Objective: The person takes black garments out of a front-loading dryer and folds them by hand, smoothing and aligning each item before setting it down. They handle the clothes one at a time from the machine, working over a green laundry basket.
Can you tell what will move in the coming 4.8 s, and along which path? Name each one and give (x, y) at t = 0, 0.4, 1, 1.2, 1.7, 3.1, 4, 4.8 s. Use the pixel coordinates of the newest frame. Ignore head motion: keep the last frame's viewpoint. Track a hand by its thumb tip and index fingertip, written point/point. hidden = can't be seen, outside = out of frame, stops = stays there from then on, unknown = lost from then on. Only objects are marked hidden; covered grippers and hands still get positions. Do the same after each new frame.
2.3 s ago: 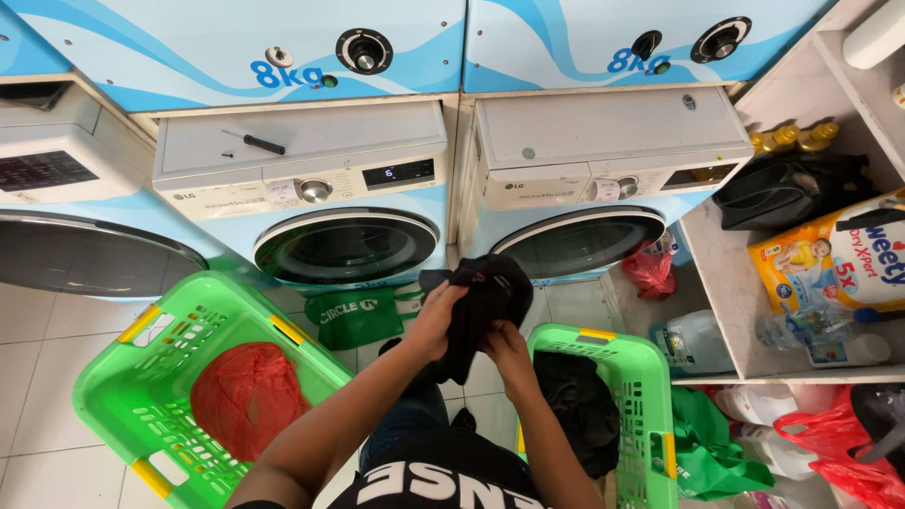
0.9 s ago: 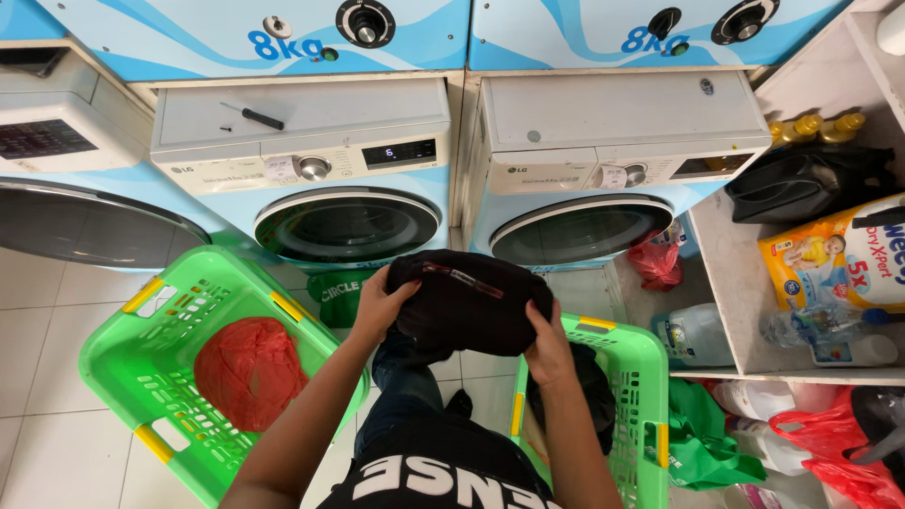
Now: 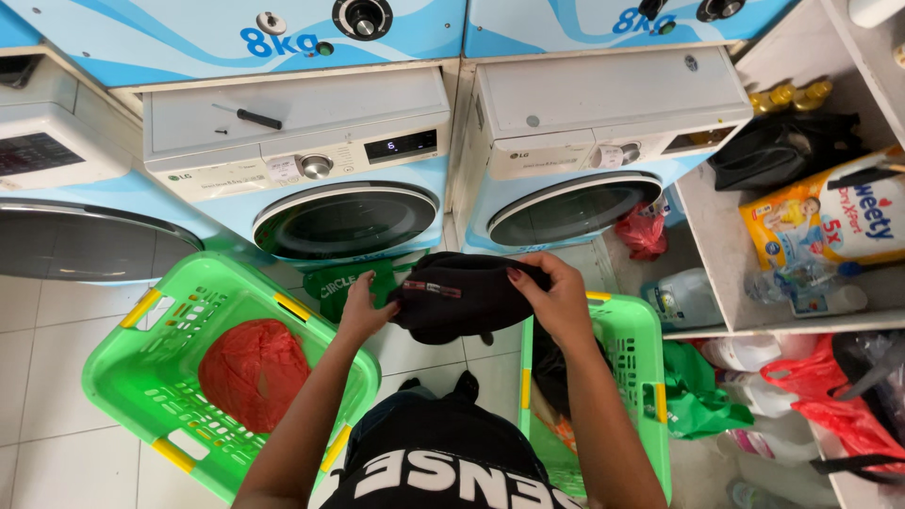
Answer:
black garment with red-and-white label strip: (467, 294) (474, 333) (539, 375) (511, 372) (606, 443) (668, 423) hidden hidden
left hand: (410, 299)/(383, 258) (463, 347)/(460, 274) (483, 329)/(481, 311) (511, 374)/(512, 348) (595, 458)/(608, 425) (598, 386)/(607, 372) (455, 136)/(462, 122) outside
right hand: (513, 272)/(516, 268) (488, 330)/(489, 324) (604, 443)/(662, 445) (508, 425)/(589, 386) (596, 451)/(634, 417) (678, 383)/(697, 364) (629, 18)/outside outside

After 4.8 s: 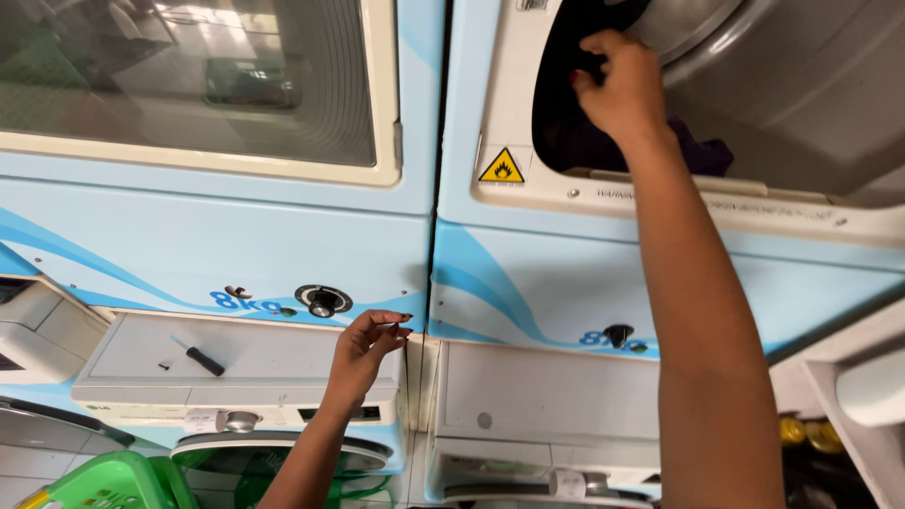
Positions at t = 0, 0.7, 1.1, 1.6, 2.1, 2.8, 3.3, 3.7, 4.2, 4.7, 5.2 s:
black garment with small red logo and white tag: (583, 78) (582, 66) (624, 85) (681, 204) (623, 274) (614, 257) (602, 265) (595, 271) (585, 275) (537, 381) (481, 460)
left hand: (393, 332)/(399, 319) (399, 341)/(404, 329) (409, 370)/(416, 358) (386, 445)/(395, 431) (429, 491)/(444, 476) (478, 423)/(494, 419) (479, 372)/(500, 348) (490, 374)/(507, 349) (485, 407)/(492, 378) (409, 464)/(434, 452) outside/(423, 496)
right hand: (571, 70)/(580, 32) (596, 50)/(583, 30) (740, 19)/(713, 7) outside (667, 468)/(664, 439) (570, 481)/(569, 462) (526, 506)/(525, 489) outside/(513, 496) (522, 504)/(521, 471) (648, 407)/(628, 373) (535, 438)/(555, 396)

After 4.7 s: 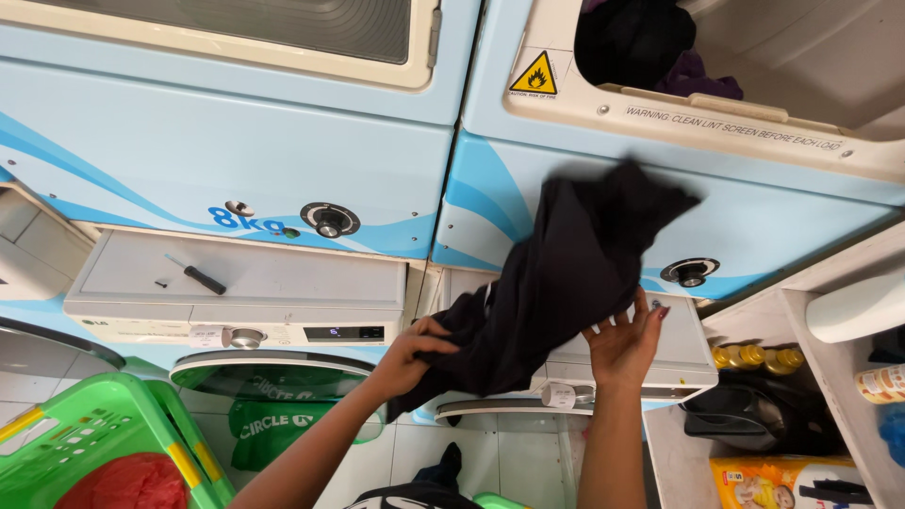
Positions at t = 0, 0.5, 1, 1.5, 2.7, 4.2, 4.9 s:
black garment with small red logo and white tag: (552, 290) (493, 362) (485, 366) (462, 392) outside outside outside
left hand: (427, 363)/(453, 352) (422, 414)/(438, 393) (455, 348)/(451, 327) (405, 380)/(421, 346) (291, 460)/(322, 447) (311, 463)/(324, 419) (383, 473)/(393, 478)
right hand: (654, 312)/(633, 287) (543, 344)/(563, 308) (511, 382)/(516, 333) (490, 423)/(499, 409) (379, 482)/(372, 477) (471, 499)/(465, 485) (417, 508)/(415, 499)

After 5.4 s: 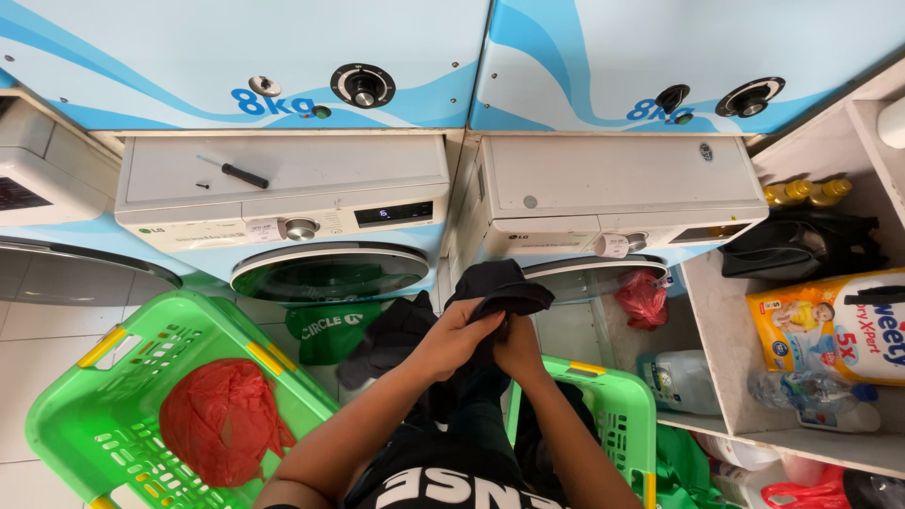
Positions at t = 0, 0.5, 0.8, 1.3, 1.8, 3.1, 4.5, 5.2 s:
black garment with small red logo and white tag: (467, 318) (439, 308) (448, 306) (463, 311) (451, 353) (426, 329) (478, 362) (480, 377)
left hand: (499, 315)/(512, 315) (412, 249)/(372, 209) (454, 339)/(448, 304) (440, 330)/(441, 320) (440, 312)/(452, 305) (411, 276)/(428, 267) (471, 377)/(471, 347) (458, 355)/(458, 344)
right hand: (497, 331)/(491, 306) (478, 308)/(485, 326) (485, 300)/(485, 319) (540, 292)/(521, 300) (494, 331)/(521, 302) (511, 330)/(527, 319) (514, 332)/(499, 323) (544, 329)/(532, 318)

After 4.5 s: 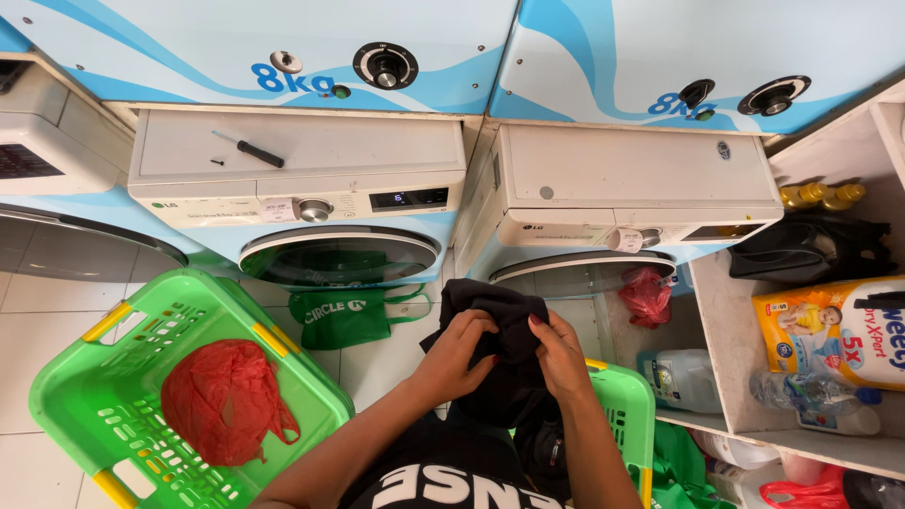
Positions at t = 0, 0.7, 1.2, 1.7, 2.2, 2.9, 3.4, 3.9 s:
black garment with small red logo and white tag: (498, 346) (499, 361) (492, 360) (482, 341) (471, 341) (467, 357) (458, 354) (448, 339)
left hand: (492, 360)/(493, 331) (479, 338)/(480, 327) (489, 317)/(477, 322) (460, 288)/(455, 298) (466, 275)/(462, 281) (485, 304)/(477, 306) (451, 305)/(438, 312) (418, 291)/(410, 297)
right hand: (533, 318)/(518, 309) (565, 316)/(552, 305) (558, 333)/(568, 334) (509, 376)/(517, 358) (530, 373)/(534, 355) (485, 335)/(495, 303) (493, 328)/(483, 328) (524, 311)/(518, 318)

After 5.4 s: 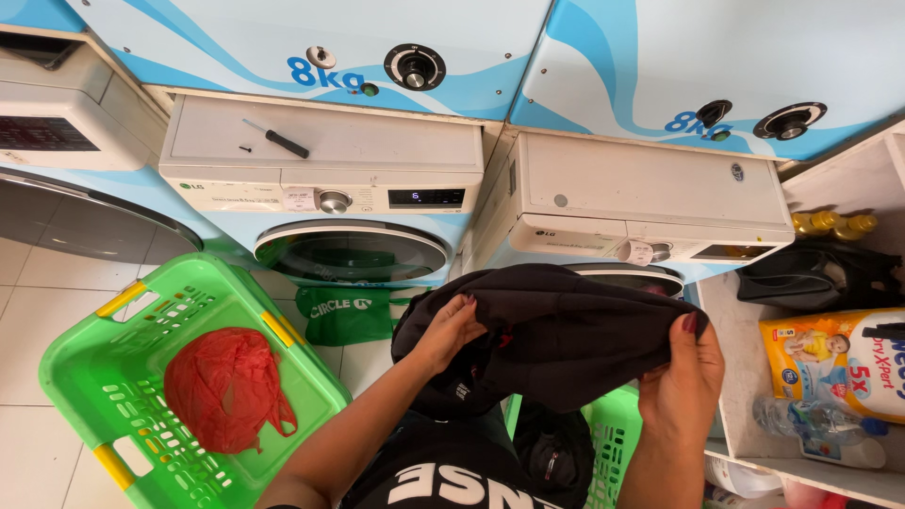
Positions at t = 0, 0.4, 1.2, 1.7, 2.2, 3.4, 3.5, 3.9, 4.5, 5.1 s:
black garment with small red logo and white tag: (537, 336) (538, 339) (439, 302) (508, 282) (468, 307) (434, 306) (434, 308) (443, 331) (429, 298) (417, 300)
left hand: (476, 297)/(482, 304) (437, 275)/(431, 260) (507, 339)/(484, 256) (511, 347)/(478, 262) (502, 325)/(491, 255) (451, 280)/(452, 281) (451, 280)/(453, 281) (448, 280)/(457, 278) (374, 251)/(387, 244) (416, 259)/(420, 237)
right hand: (687, 318)/(665, 307) (691, 327)/(698, 328) (484, 347)/(490, 341) (479, 343)/(488, 314) (502, 320)/(503, 322) (473, 318)/(478, 302) (474, 316)/(479, 288) (481, 325)/(483, 315) (511, 334)/(516, 334) (498, 327)/(497, 312)

